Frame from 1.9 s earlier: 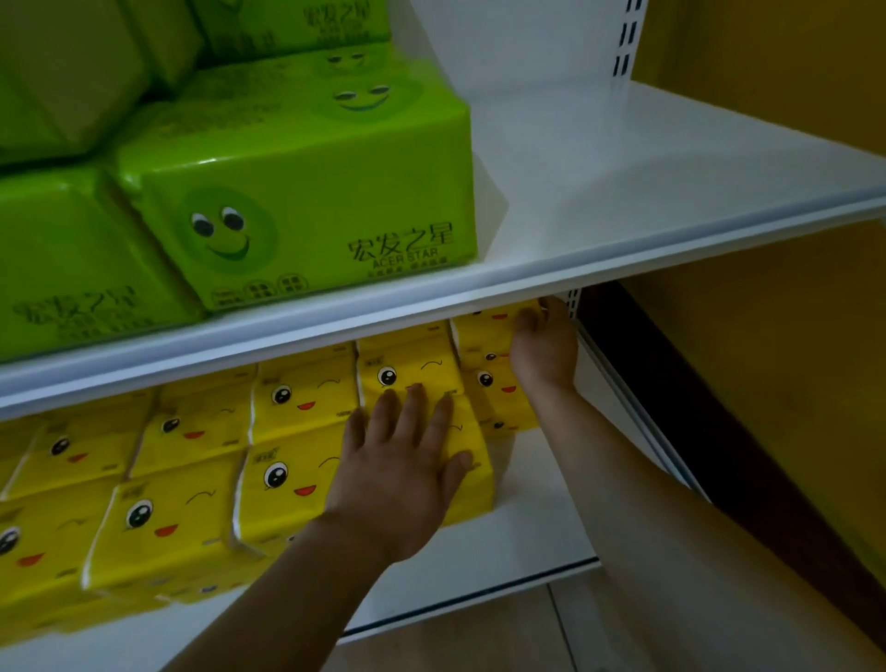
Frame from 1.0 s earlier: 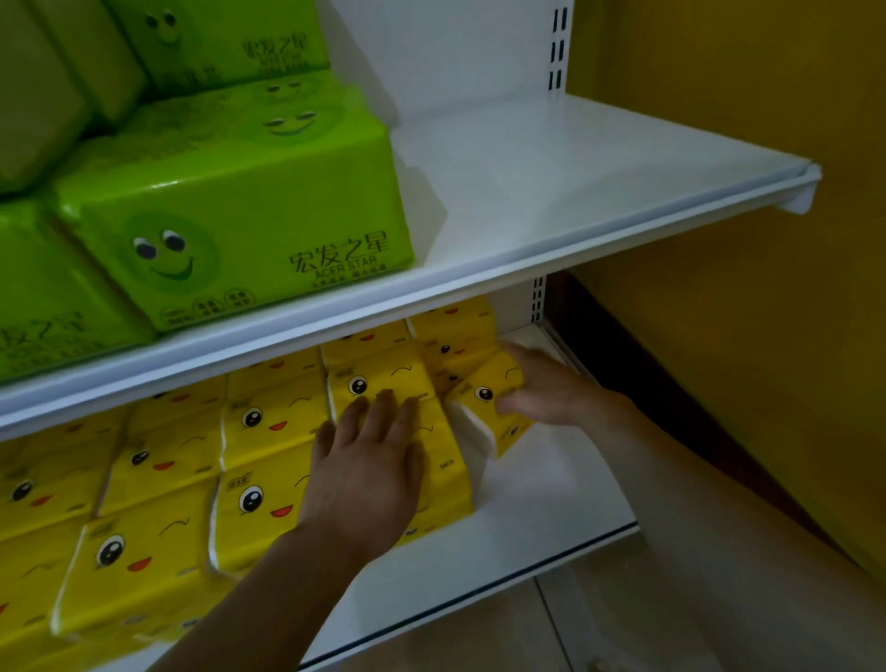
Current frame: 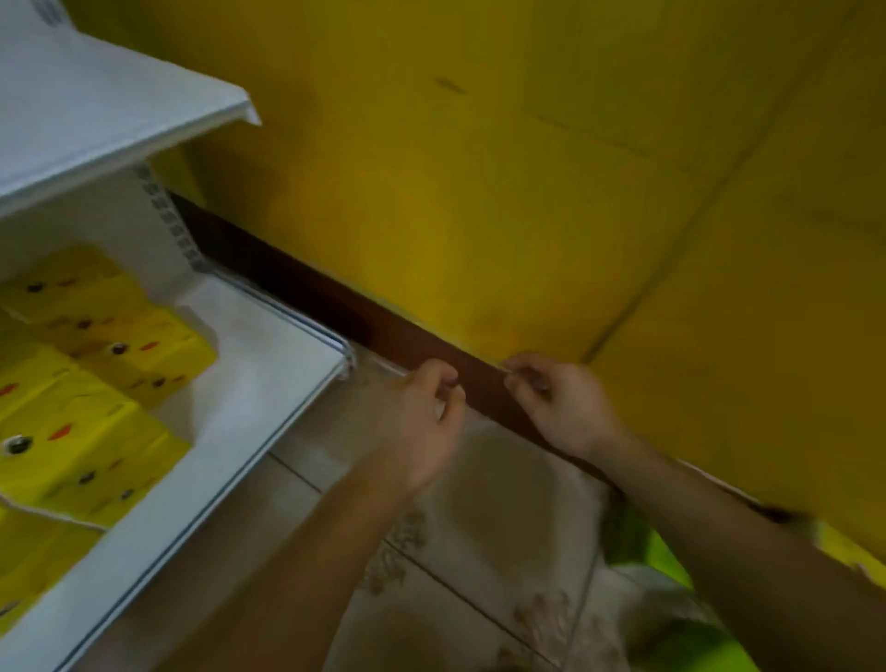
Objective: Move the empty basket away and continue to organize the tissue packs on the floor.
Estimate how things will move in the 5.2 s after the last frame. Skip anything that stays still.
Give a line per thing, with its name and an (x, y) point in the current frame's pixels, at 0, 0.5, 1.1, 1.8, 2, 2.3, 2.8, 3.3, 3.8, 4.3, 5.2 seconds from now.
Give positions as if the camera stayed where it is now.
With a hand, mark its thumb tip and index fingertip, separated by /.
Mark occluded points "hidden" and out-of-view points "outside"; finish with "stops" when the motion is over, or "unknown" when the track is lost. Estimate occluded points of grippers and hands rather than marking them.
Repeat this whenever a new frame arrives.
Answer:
yellow tissue pack: (850, 553) (850, 553) (850, 553) (850, 553) (850, 553) (850, 553) (850, 553) (850, 553) (850, 553) (879, 613) (451, 468)
green tissue pack: (640, 538) (681, 545) (596, 474) (295, 255) outside hidden outside outside stops
left hand: (460, 382)/(456, 371) (653, 558)/(643, 546) (585, 504)/(560, 458) (208, 267)/(168, 242) outside unknown
right hand: (508, 378)/(502, 367) (680, 556)/(713, 502) (647, 479)/(657, 460) (369, 262)/(391, 154) outside unknown

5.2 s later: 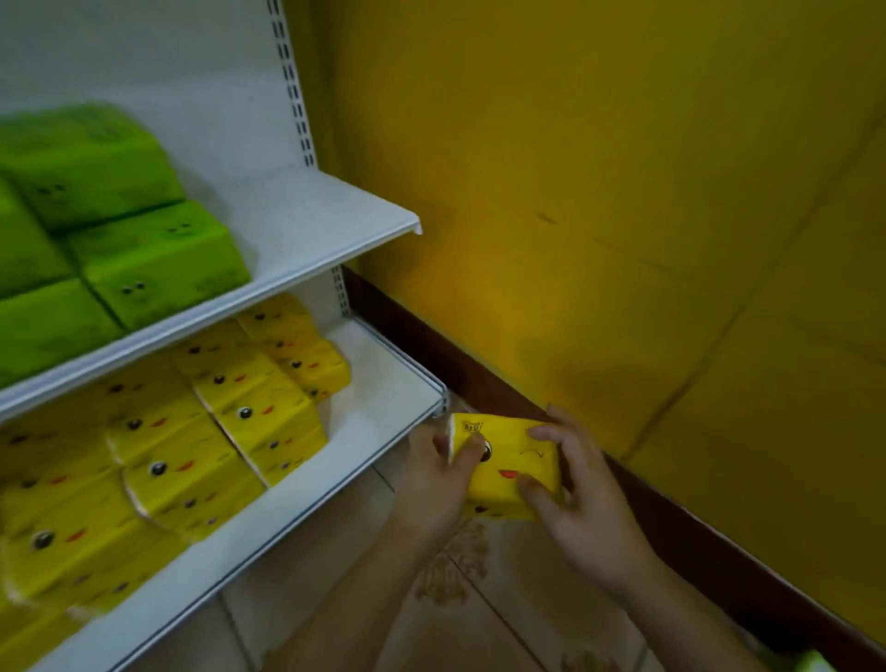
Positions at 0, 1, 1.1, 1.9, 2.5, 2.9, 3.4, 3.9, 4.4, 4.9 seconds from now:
yellow tissue pack: (505, 464) (288, 344) (286, 345) (304, 347) stops
green tissue pack: outside outside outside outside (786, 671) (697, 600) (531, 415) (292, 323) (102, 185) (136, 188)
left hand: (479, 430)/(450, 447) (256, 444)/(259, 393) (259, 437)/(257, 393) (565, 496)/(565, 485) (720, 644)/(721, 631) (700, 575)/(667, 560) (524, 404)/(494, 365) (293, 250)/(278, 255) outside (87, 177)/(79, 145)
right hand: (512, 481)/(525, 432) (310, 358)/(294, 339) (309, 359)/(290, 338) (621, 483)/(623, 460) outside/(820, 663) outside/(724, 609) (591, 437)/(599, 402) (324, 385)/(308, 271) (128, 218)/(105, 152) (213, 176)/(194, 83)

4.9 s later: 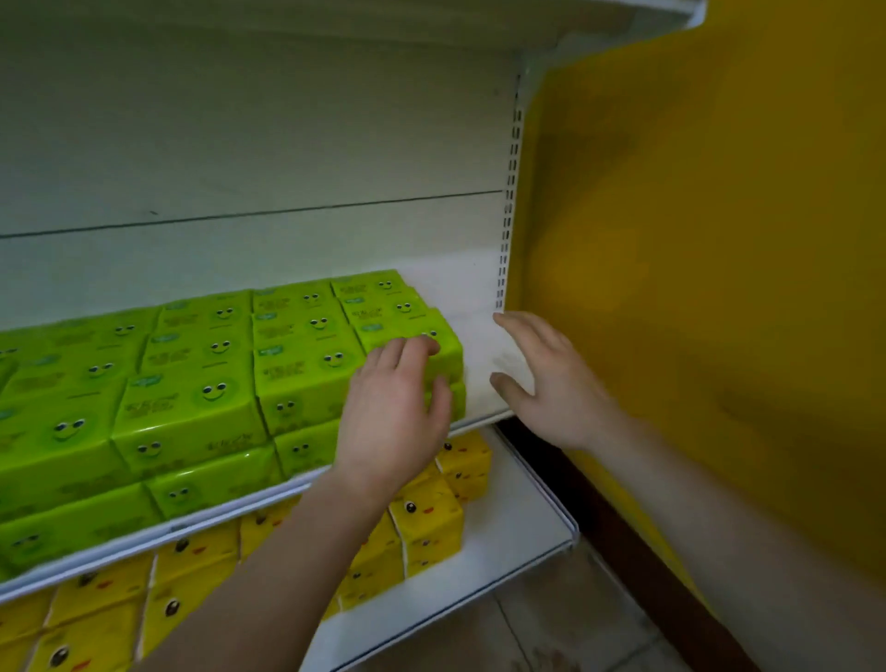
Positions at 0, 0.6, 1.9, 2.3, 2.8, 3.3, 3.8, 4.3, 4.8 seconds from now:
green tissue pack: outside outside outside (644, 534) (491, 329) (446, 316) (454, 308) stops
left hand: (442, 379)/(435, 352) outside outside (630, 497)/(608, 484) (450, 376)/(415, 317) (445, 375)/(414, 316) (487, 326)/(432, 273) (815, 558)/(800, 550) outside
right hand: (495, 372)/(497, 311) outside outside (648, 597)/(664, 507) (497, 355)/(493, 310) (456, 335)/(441, 321) (517, 344)/(497, 311) (865, 637)/(872, 589) unknown

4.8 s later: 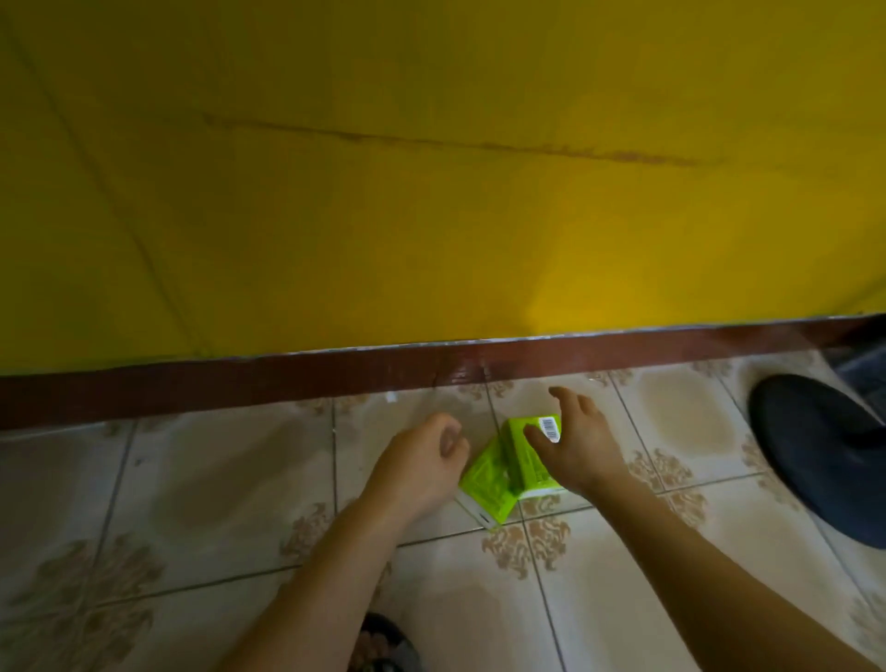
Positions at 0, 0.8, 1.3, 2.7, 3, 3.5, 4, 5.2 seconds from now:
green tissue pack: (534, 453) (450, 433) (88, 437) hidden hidden hidden hidden hidden
green tissue pack: (487, 484) (487, 484) (487, 484) (487, 484) (487, 484) (487, 484) (487, 484) (401, 452)
left hand: (466, 437)/(461, 431) (413, 409)/(411, 400) (93, 365)/(68, 331) unknown
right hand: (527, 429)/(553, 393) (490, 394)/(444, 427) (128, 380)/(157, 295) unknown

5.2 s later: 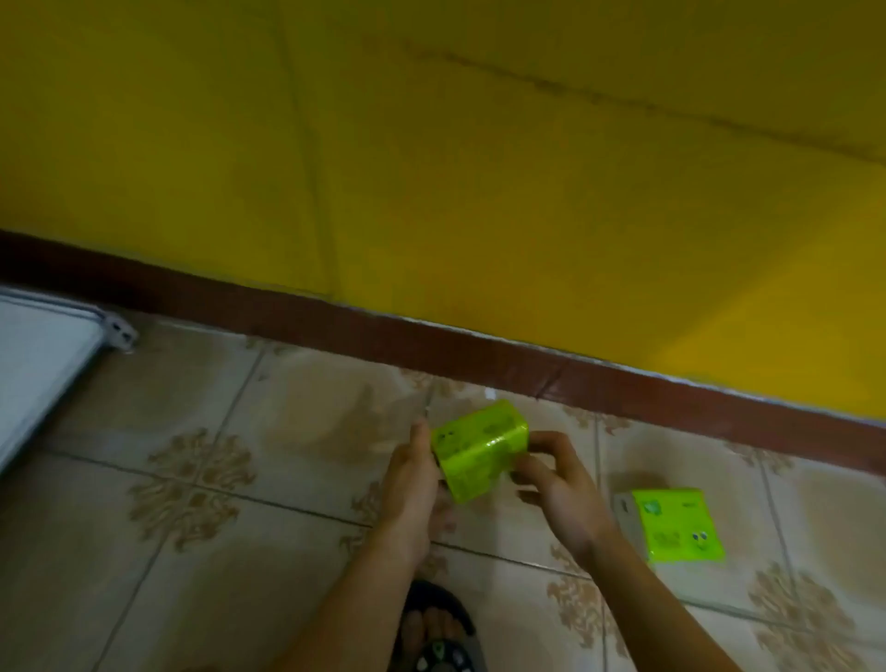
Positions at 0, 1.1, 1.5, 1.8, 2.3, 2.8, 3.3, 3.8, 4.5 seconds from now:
green tissue pack: (480, 449) outside outside hidden hidden hidden hidden hidden hidden
green tissue pack: (670, 525) (670, 525) (670, 525) (670, 525) (670, 525) (670, 525) (670, 525) (670, 525) (619, 486)
left hand: (417, 413)/(448, 444) outside unknown
right hand: (513, 455)/(519, 440) outside unknown

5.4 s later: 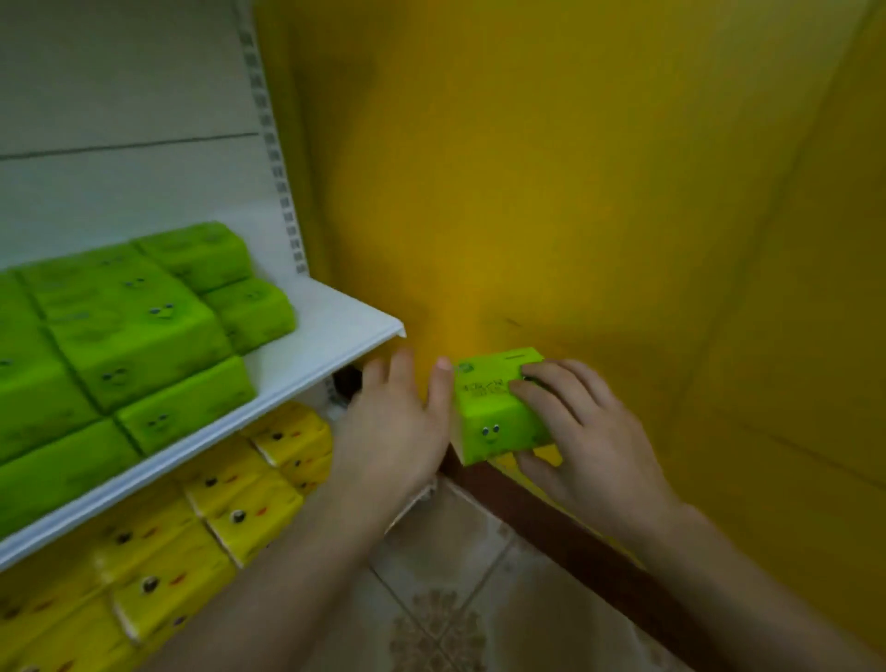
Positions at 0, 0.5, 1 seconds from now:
green tissue pack: (498, 403) (256, 271) (204, 268)
left hand: (440, 355)/(422, 350) (199, 351)/(163, 285) (189, 373)/(158, 281)
right hand: (515, 450)/(515, 387) (297, 312)/(271, 259) (245, 297)/(218, 265)

